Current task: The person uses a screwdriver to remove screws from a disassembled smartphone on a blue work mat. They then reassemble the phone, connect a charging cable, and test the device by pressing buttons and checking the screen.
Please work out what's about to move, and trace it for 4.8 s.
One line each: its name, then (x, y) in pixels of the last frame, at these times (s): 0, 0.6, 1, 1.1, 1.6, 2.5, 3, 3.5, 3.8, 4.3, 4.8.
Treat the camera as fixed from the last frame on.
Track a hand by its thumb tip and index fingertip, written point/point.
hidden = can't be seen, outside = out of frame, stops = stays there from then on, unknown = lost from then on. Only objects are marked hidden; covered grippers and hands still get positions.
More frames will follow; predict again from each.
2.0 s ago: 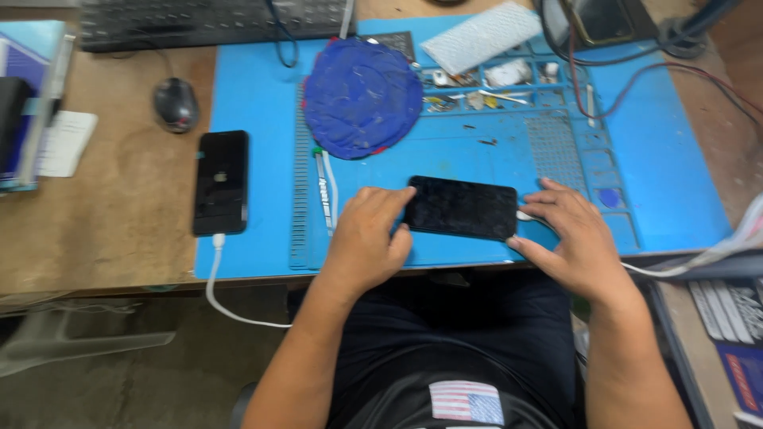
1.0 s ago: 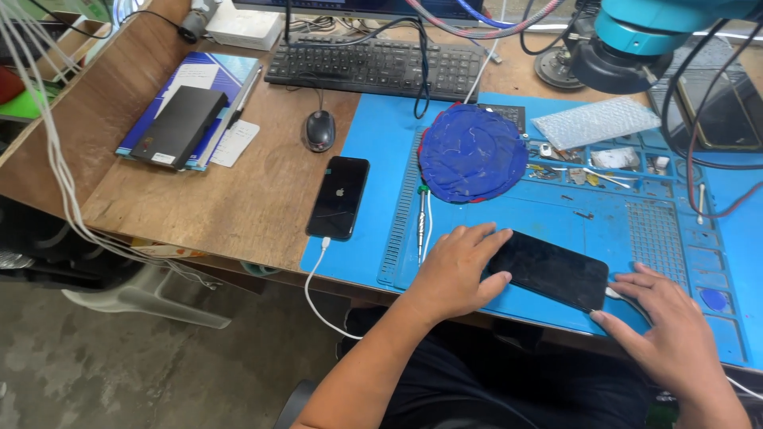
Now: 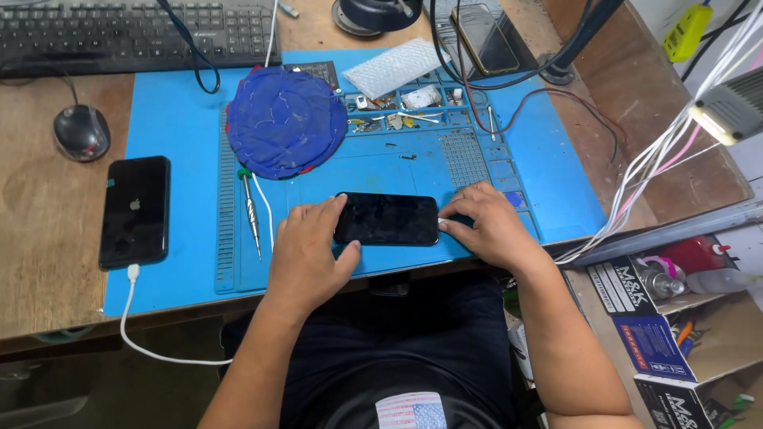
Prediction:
black phone screen panel: (386, 219) (387, 220) (387, 220) (387, 220) (386, 218) (388, 219) (387, 216) (386, 206) stops
white charging cable: (445, 222) (451, 219) (474, 286) stops
left hand: (352, 245)/(344, 200) (360, 247)/(346, 201) (344, 247)/(345, 191) (342, 246)/(343, 188) (344, 238)/(344, 192) (343, 244)/(350, 194) (345, 236)/(348, 201) (348, 215)/(347, 191) (341, 227)/(330, 216) (356, 230)/(360, 228) (369, 231)/(376, 231)
right hand: (443, 224)/(442, 219) (443, 222)/(444, 219) (438, 259)/(432, 223) (429, 255)/(424, 208) (429, 232)/(424, 202) (423, 248)/(416, 204) (430, 241)/(423, 206) (433, 222)/(424, 205) (432, 213)/(424, 203) (430, 210)/(424, 202) (429, 220)/(420, 211)

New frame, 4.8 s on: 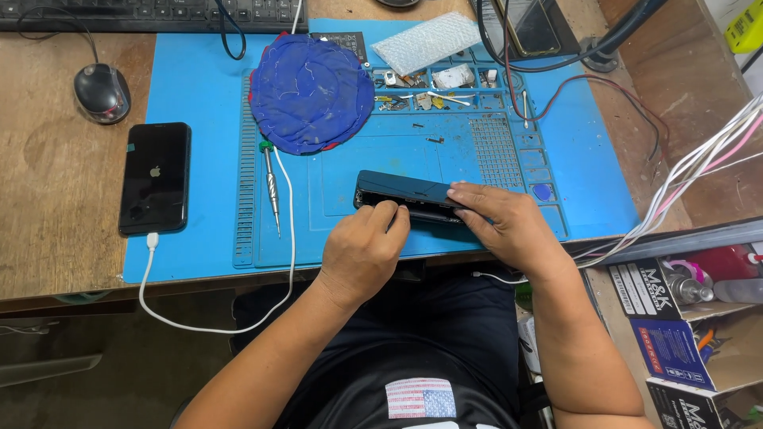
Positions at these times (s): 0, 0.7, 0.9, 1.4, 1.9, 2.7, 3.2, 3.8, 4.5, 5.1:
black phone screen panel: (410, 188) (409, 187) (411, 200) (423, 207) (421, 208) (409, 212) (411, 210) (413, 208) stops
left hand: (394, 215)/(402, 215) (392, 215)/(401, 211) (400, 229)/(397, 230) (406, 235)/(421, 180) (406, 243)/(420, 183) (381, 248)/(394, 182) (379, 240)/(400, 185) (384, 235)/(397, 187) stops
right hand: (458, 208)/(448, 197) (457, 204)/(450, 191) (455, 224)/(449, 207) (458, 239)/(469, 182) (454, 245)/(465, 185) (427, 244)/(423, 180) (434, 247)/(437, 172) (445, 249)/(459, 167) (448, 242)/(457, 171) (448, 239)/(450, 182)

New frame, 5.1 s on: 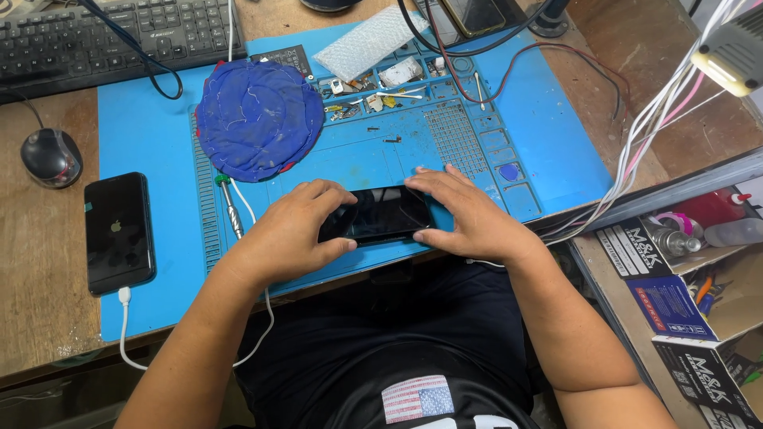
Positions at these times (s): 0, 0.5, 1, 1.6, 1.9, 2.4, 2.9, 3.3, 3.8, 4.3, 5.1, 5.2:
black phone screen panel: (379, 212) (369, 190) (369, 167) (371, 167) (366, 169) (363, 172) (359, 174) (359, 172) (363, 172) (378, 176) stops
left hand: (350, 245)/(353, 200) (319, 226)/(303, 211) (358, 222)/(355, 222) (326, 184)/(322, 166) (320, 195)/(318, 180) (315, 197)/(316, 186) (312, 197)/(314, 192) (314, 196)/(316, 191) (315, 198)/(315, 182) (339, 215)/(329, 202) (382, 208)/(380, 203) (381, 207)/(379, 204)
right hand: (416, 238)/(406, 182) (416, 178)/(407, 176) (420, 164)/(416, 167) (425, 192)/(432, 187) (400, 208)/(399, 203) (395, 205)/(391, 202) (392, 205)/(396, 203) (389, 205)/(389, 205) (416, 188)/(438, 168) (416, 177)/(412, 170) stops

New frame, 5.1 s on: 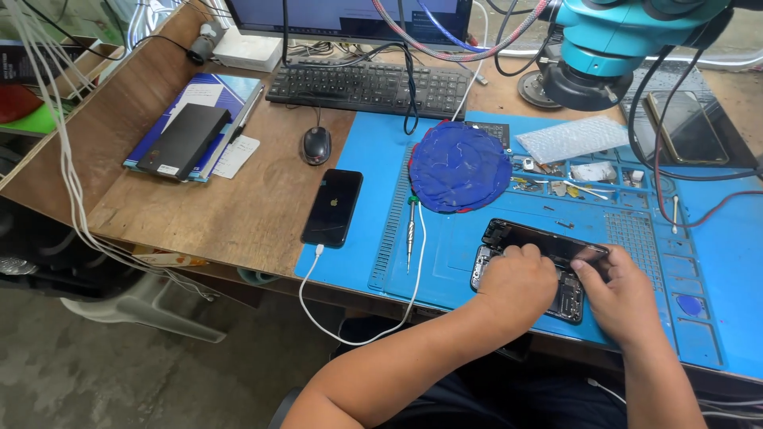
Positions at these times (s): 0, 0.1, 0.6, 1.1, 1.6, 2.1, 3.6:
black phone screen panel: (546, 247) (546, 245) (543, 241) (543, 240) (545, 239) (544, 235) (563, 237)
left hand: (534, 279)/(534, 273) (534, 278)/(534, 274) (534, 276)/(532, 271) (532, 272)/(528, 272) (535, 269)/(531, 268) (540, 268)/(531, 264) (524, 268)/(521, 261)
right hand: (578, 264)/(580, 257) (578, 263)/(580, 257) (578, 265)/(584, 258) (585, 263)/(595, 254) (586, 262)/(596, 251) (584, 257)/(592, 241) (611, 254)/(631, 234)

